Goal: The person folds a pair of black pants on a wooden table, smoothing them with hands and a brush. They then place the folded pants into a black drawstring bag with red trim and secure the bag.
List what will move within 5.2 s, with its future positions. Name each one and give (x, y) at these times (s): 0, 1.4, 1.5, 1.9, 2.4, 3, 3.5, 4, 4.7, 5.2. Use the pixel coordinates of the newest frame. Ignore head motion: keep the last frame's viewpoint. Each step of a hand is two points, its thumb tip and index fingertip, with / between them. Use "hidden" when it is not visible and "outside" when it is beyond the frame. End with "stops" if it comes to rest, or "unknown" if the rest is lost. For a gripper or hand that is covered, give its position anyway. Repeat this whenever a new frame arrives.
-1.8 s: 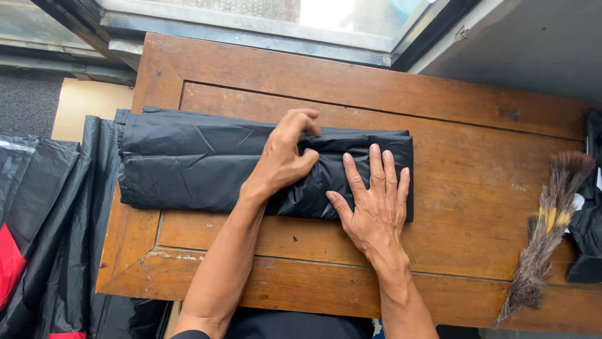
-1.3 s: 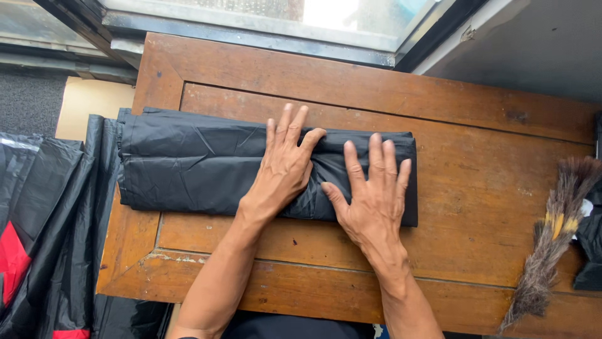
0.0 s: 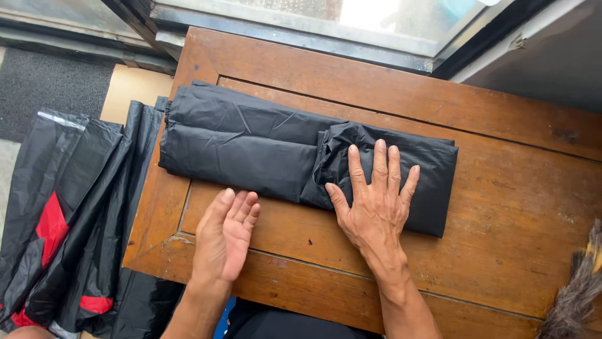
black folded pants: (306, 160) (397, 169) (395, 171) (391, 173) (410, 178) (389, 170) (398, 170) (407, 174) (409, 174) (406, 169)
brown feather duster: (585, 282) (585, 282) (585, 282) (585, 282) (587, 241) (457, 199) (401, 194) (336, 196) (401, 211) (469, 211)
left hand: (230, 194)/(231, 193) (390, 213)/(426, 196) (398, 217)/(428, 200) (434, 260)/(477, 208) (380, 141)/(362, 92) (348, 135)/(347, 103) (316, 118)/(330, 99) (323, 122)/(331, 100) (333, 127)/(344, 102) (334, 128)/(343, 103)
right hand: (328, 183)/(353, 148) (448, 196)/(477, 180) (446, 198)/(467, 186) (540, 252)/(581, 245) (541, 274)/(588, 256) (433, 232)/(449, 203) (377, 234)/(424, 202) (348, 236)/(351, 201) (403, 255)/(412, 223) (457, 241)/(474, 221)

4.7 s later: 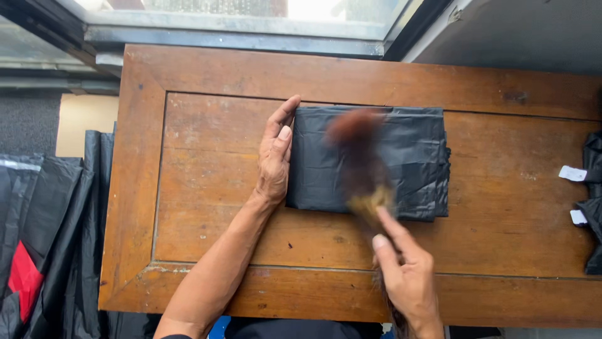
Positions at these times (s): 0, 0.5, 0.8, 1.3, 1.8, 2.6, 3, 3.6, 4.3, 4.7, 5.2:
black folded pants: (369, 162) (365, 158) (387, 158) (400, 147) (362, 169) (360, 168) (360, 171) (349, 164) (339, 177) stops
brown feather duster: (370, 200) (433, 188) (328, 203) (520, 137) (436, 169) (427, 179) (447, 171) (504, 188) (425, 198) (433, 194) (446, 200)
left hand: (284, 129)/(293, 100) (286, 130)/(292, 102) (323, 143)/(301, 103) (346, 164)/(330, 119) (330, 168)/(322, 121) (333, 168)/(329, 123) (323, 159)/(303, 122) (269, 203)/(299, 194) (326, 225)/(355, 192) (377, 258)/(404, 197) (408, 221)/(402, 186)
right hand: (378, 242)/(382, 209) (427, 218)/(440, 196) (335, 235)/(336, 207) (508, 166)/(529, 147) (413, 188)/(443, 170) (423, 209)/(431, 182) (409, 192)/(434, 175) (472, 194)/(479, 190) (398, 214)/(414, 196) (425, 221)/(446, 187) (437, 221)/(447, 197)

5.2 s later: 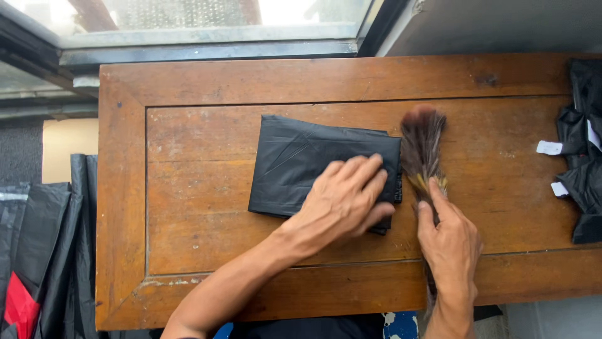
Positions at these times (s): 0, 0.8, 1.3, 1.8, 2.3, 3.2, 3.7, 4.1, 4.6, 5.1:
black folded pants: (325, 171) (323, 167) (319, 166) (338, 172) (368, 175) (341, 160) (348, 163) (342, 159) stops
brown feather duster: (429, 185) (423, 184) (423, 184) (423, 184) (423, 184) (408, 196) (361, 177) (357, 163) (366, 153) (383, 135)
left hand: (392, 208)/(383, 174) (352, 198)/(356, 128) (314, 194)/(287, 109) (317, 198)/(290, 120) (330, 178)/(295, 126) (364, 213)/(378, 164) (364, 193)/(380, 168) (349, 191)/(361, 159) (248, 135)/(252, 111) (232, 132)/(237, 110)
right hand: (423, 206)/(430, 182) (335, 159)/(369, 119) (325, 151)/(363, 113) (301, 170)/(326, 129) (326, 171)/(351, 134) (406, 227)/(416, 200) (366, 207)/(372, 175) (332, 261)/(373, 206) (361, 231)/(374, 199) (384, 221)/(398, 192)

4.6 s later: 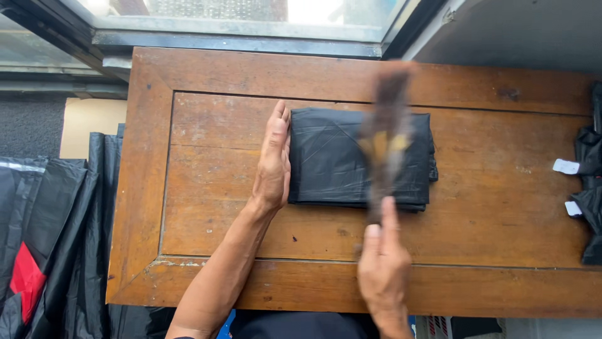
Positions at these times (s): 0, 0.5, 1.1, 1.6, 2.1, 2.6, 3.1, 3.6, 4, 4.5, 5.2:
black folded pants: (361, 158) (360, 157) (360, 157) (363, 154) (363, 158) (367, 161) (366, 156) (367, 157) (375, 153) (375, 153) (363, 176)
brown feather duster: (385, 155) (405, 138) (313, 157) (378, 160) (367, 171) (472, 165) (418, 180) (423, 164) (362, 175) (416, 165) (472, 163)
left hand: (277, 125)/(280, 103) (261, 121)/(265, 101) (262, 128)/(264, 104) (359, 180)/(336, 123) (367, 209)/(347, 151) (376, 215)/(384, 156) (398, 194)/(408, 145) (403, 195)/(422, 134) (338, 100)/(335, 55) (376, 127)/(353, 70) (366, 179)/(360, 127)
right hand: (375, 230)/(390, 200) (400, 221)/(416, 195) (326, 232)/(329, 196) (390, 230)/(394, 206) (392, 240)/(395, 220) (457, 233)/(468, 215) (405, 252)/(414, 230) (406, 233)/(417, 207) (365, 250)/(373, 226) (419, 235)/(430, 213) (370, 183)/(412, 121)

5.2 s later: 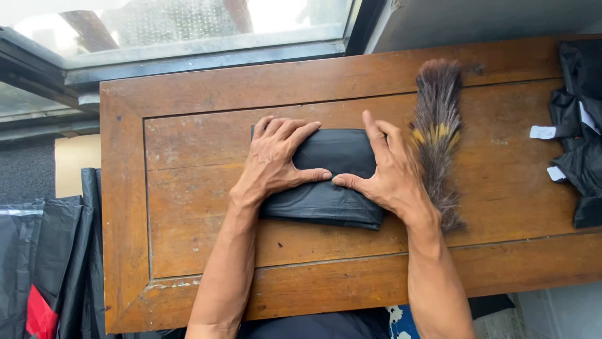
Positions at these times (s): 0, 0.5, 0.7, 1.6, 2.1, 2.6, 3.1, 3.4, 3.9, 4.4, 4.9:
black folded pants: (322, 175) (322, 181) (324, 188) (332, 217) (317, 210) (316, 217) (317, 170) (320, 169) (315, 174) (330, 177) (365, 172)
brown feather duster: (436, 146) (436, 146) (436, 146) (436, 146) (436, 146) (436, 146) (436, 146) (436, 146) (366, 123) (375, 131) (373, 135)
left hand: (331, 177)/(318, 126) (331, 186)/(317, 127) (327, 196)/(320, 132) (290, 221)/(290, 227) (277, 241)/(309, 242) (283, 271)/(299, 260) (286, 225)/(304, 212) (294, 222)/(301, 220) (289, 226)/(290, 228) (323, 264)/(315, 228) (440, 295)/(451, 276)
right hand: (337, 180)/(367, 112) (351, 172)/(413, 143) (343, 184)/(385, 153) (383, 257)/(383, 251) (350, 254)/(324, 246) (336, 255)/(327, 245) (318, 254)/(332, 196) (393, 171)/(429, 132) (404, 150)/(386, 124) (396, 163)/(393, 140) outside

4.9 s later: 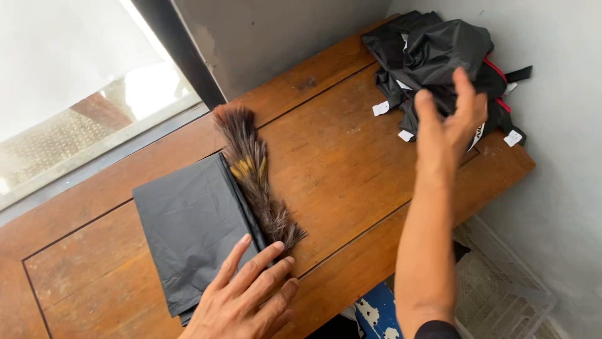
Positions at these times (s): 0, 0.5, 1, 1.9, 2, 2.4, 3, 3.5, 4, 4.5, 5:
black folded pants: (199, 235) (164, 260) (164, 260) (167, 251) (165, 253) (154, 255) (160, 255) (154, 271) (163, 276) (166, 275) (155, 268)
black bag with red trim: (451, 57) (286, 187) (145, 248) (40, 326) (35, 329) outside stops
left hand: (301, 308)/(292, 289) (147, 235)/(187, 209) (45, 303)/(54, 288) outside outside (20, 335)/(19, 293) (147, 317)/(164, 297) (135, 334)/(149, 307) (141, 291)/(140, 287) (131, 299)/(154, 295) (63, 288)/(17, 258)
right hand: (424, 97)/(459, 71) (224, 310)/(206, 294) outside (132, 306)/(106, 267) (132, 307)/(109, 268) (201, 322)/(166, 271) (204, 285)/(180, 286) (212, 284)/(177, 290) (178, 289)/(162, 238) (179, 311)/(128, 293) (174, 256)/(152, 212)

